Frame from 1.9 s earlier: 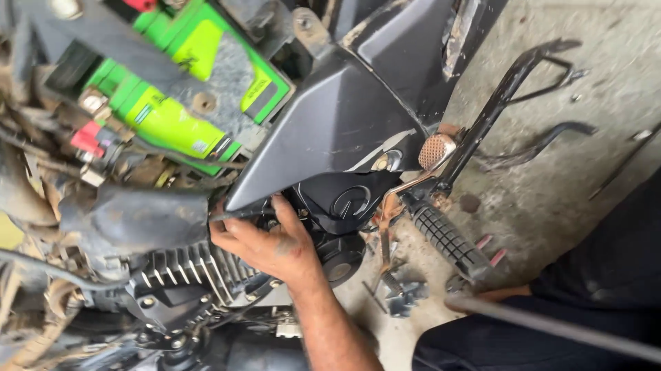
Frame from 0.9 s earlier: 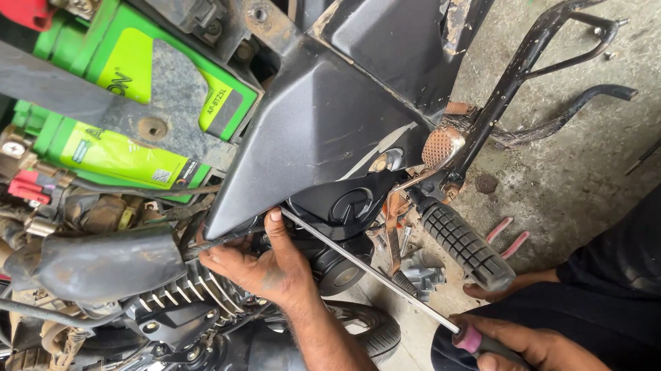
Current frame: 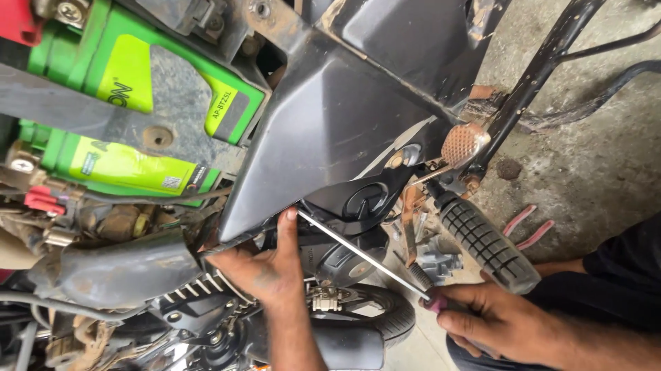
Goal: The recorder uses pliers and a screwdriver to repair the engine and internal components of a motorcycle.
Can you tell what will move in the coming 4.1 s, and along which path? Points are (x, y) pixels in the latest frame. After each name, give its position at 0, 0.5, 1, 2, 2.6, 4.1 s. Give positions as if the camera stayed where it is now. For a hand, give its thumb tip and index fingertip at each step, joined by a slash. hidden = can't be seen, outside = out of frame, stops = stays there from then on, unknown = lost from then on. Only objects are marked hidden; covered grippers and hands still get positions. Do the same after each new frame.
long screwdriver with purple and black handle: (390, 273) (390, 272) (389, 280) (401, 282) (402, 285) (385, 281)
left hand: (289, 213)/(213, 211) (274, 211)/(224, 214) (273, 218)/(240, 223) (277, 229)/(232, 235) (272, 237)/(220, 248) (275, 235)/(213, 242)
right hand: (443, 319)/(439, 331) (456, 310)/(440, 307) (456, 327)/(437, 320) (472, 324)/(468, 309) (480, 331)/(466, 304) (440, 321)/(443, 332)

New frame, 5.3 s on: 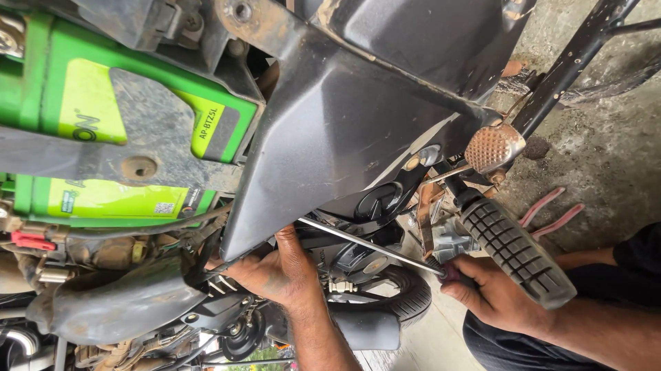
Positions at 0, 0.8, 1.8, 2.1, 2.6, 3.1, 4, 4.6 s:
long screwdriver with purple and black handle: (398, 256) (388, 254) (395, 256) (401, 258) (402, 258) (403, 256) (387, 244) (379, 244)
left hand: (280, 220)/(229, 223) (279, 214)/(229, 217) (293, 210)/(225, 220) (292, 216)/(236, 217) (290, 208)/(239, 210) (281, 213)/(238, 216) (283, 204)/(227, 222) (274, 205)/(220, 228)
right hand: (445, 290)/(447, 278) (439, 288)/(436, 266) (439, 299)/(442, 276) (444, 296)/(447, 267) (455, 300)/(447, 256) (461, 304)/(453, 255) (437, 277)/(434, 245) (428, 279)/(431, 250)

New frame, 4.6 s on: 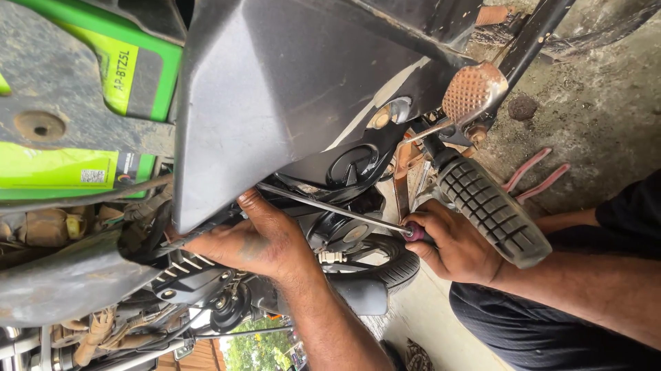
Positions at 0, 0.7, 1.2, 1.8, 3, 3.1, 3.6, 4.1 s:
long screwdriver with purple and black handle: (359, 216) (370, 217) (371, 218) (375, 217) (368, 222) (370, 221) (373, 224) (369, 238)
left hand: (241, 180)/(185, 205) (244, 179)/(186, 199) (247, 181)/(198, 194) (252, 173)/(206, 178) (245, 189)/(184, 207) (245, 186)/(181, 205) (245, 184)/(186, 205) (252, 192)/(187, 212)
right hand: (409, 248)/(412, 220) (419, 253)/(424, 220) (431, 256)/(423, 251) (429, 243)/(426, 261) (417, 249)/(415, 228) (418, 249)/(411, 238) (419, 260)/(422, 248) (413, 277)/(416, 252)

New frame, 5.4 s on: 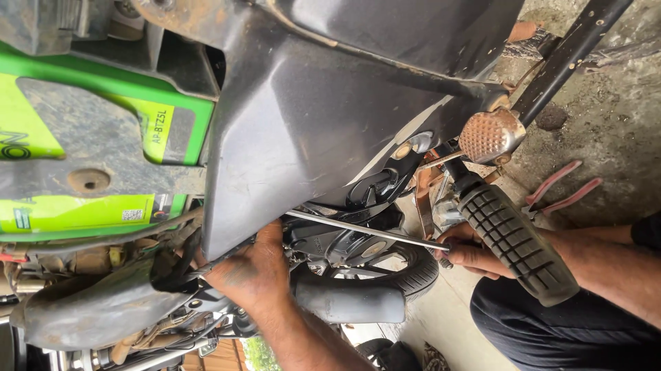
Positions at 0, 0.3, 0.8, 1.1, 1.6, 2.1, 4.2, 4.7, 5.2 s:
long screwdriver with purple and black handle: (393, 236) (394, 240) (393, 240) (385, 236) (379, 232) (381, 225) hidden hidden hidden
left hand: (211, 230)/(211, 204) (267, 206)/(237, 205) (267, 205)/(203, 212) (266, 199)/(213, 204) (264, 196)/(212, 200) (256, 193)/(201, 195) unknown
right hand: (446, 254)/(442, 264) (448, 258)/(439, 269) (441, 268)/(430, 271) (436, 275)/(427, 243) (427, 265)/(427, 233) (437, 260)/(440, 265) unknown

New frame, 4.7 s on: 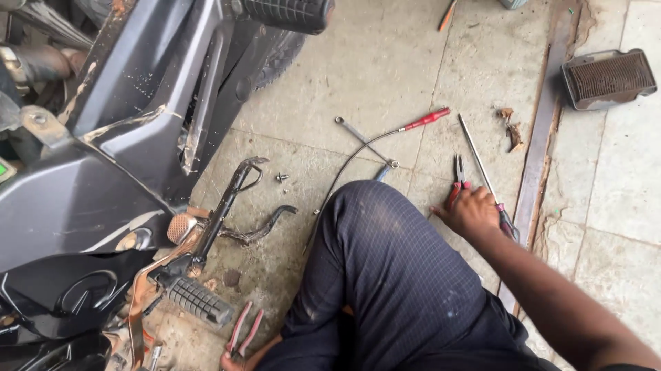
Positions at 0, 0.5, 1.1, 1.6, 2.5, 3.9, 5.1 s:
red-handled needle-nose pliers: (461, 185) (452, 159) (150, 330) (98, 283) (61, 286) (61, 304) (86, 298)
right hand: (433, 206)/(469, 189) (464, 184)/(444, 173) (220, 329)/(176, 363) (144, 276)/(93, 323) (128, 309)/(70, 334) (116, 331)/(52, 338) (135, 334)/(80, 344)

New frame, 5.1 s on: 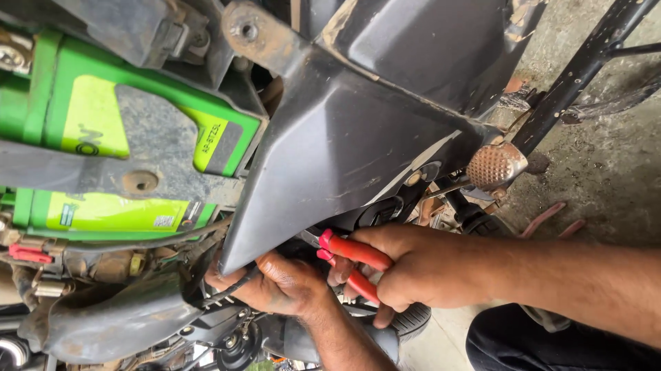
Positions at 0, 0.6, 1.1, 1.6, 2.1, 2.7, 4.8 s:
left hand: (254, 249)/(244, 245) (248, 253)/(233, 243) (245, 250)/(239, 252) (245, 253)/(236, 246) (252, 254)/(236, 248) (255, 249)/(252, 247) (290, 200)/(237, 217)
right hand: (388, 301)/(344, 284) (372, 306)/(351, 293) (383, 308)/(360, 296) (390, 310)/(373, 301) (370, 290)/(364, 291) (347, 272)/(357, 286) (650, 359)/(622, 325)

